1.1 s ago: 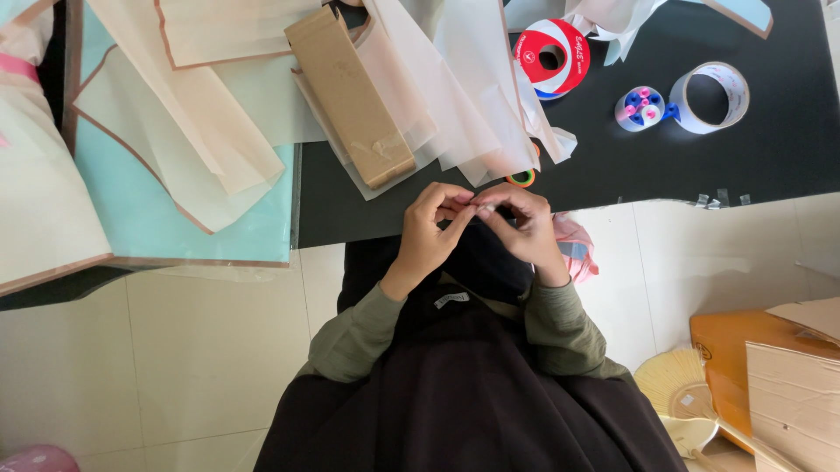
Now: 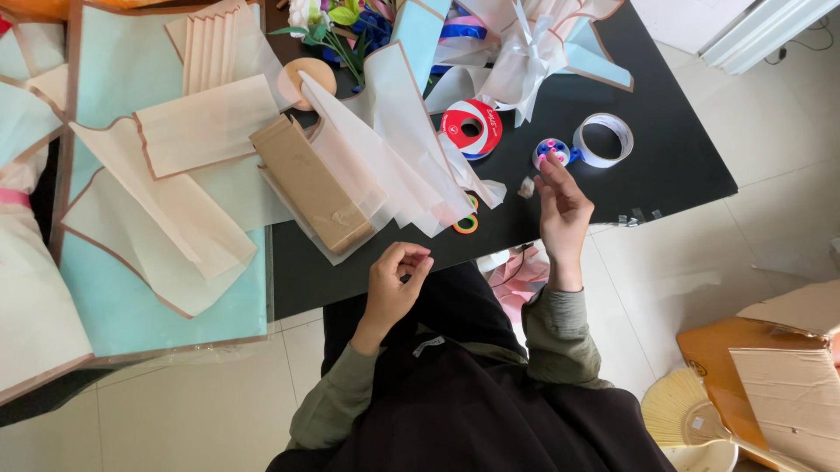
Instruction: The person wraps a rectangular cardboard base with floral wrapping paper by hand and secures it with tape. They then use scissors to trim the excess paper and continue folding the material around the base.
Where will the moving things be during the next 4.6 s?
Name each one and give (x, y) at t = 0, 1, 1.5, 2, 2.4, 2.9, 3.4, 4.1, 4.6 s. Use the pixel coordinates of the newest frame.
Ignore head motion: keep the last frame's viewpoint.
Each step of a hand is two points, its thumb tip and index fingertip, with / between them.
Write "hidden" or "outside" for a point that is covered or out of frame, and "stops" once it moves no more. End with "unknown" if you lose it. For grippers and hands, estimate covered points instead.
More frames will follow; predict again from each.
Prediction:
brown rectangular cardboard box: (310, 184) (293, 161) (295, 162) (298, 159) (296, 157) (302, 157) (305, 163) (302, 165) (301, 157)
left hand: (432, 259)/(428, 255) (322, 226)/(285, 204) (326, 225)/(284, 199) (328, 227)/(287, 198) (332, 229)/(288, 199) (322, 228)/(283, 202) (322, 232)/(287, 207) (315, 237)/(300, 210) (310, 239)/(295, 212)
right hand: (546, 188)/(542, 161) (319, 217)/(318, 197) (323, 214)/(313, 187) (323, 215)/(312, 184) (324, 217)/(327, 166) (330, 215)/(333, 174) unknown

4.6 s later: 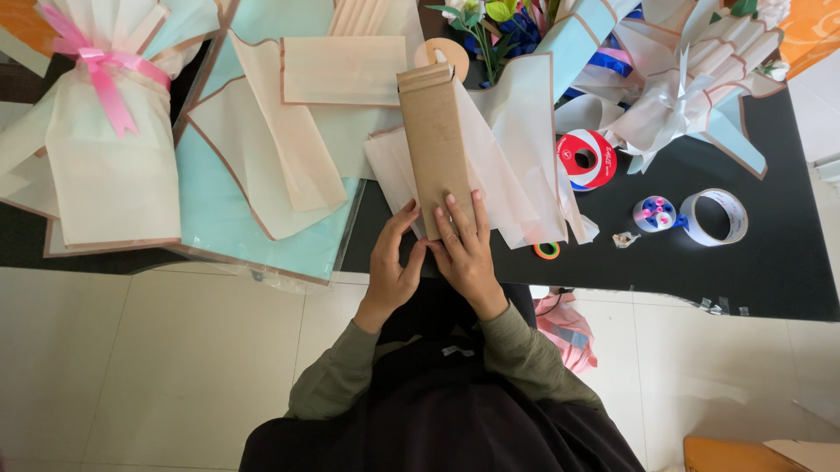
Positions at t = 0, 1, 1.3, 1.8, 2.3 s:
brown rectangular cardboard box: (436, 152) (406, 151) (412, 154) (414, 156) (429, 146)
left hand: (422, 237)/(418, 206) (404, 232)/(385, 201) (410, 232)/(378, 196) (419, 234)/(388, 199) (422, 233)/(397, 198)
right hand: (424, 235)/(435, 207) (405, 279)/(404, 233) (428, 242)/(441, 213) (440, 222)/(461, 186) (456, 212)/(479, 180)

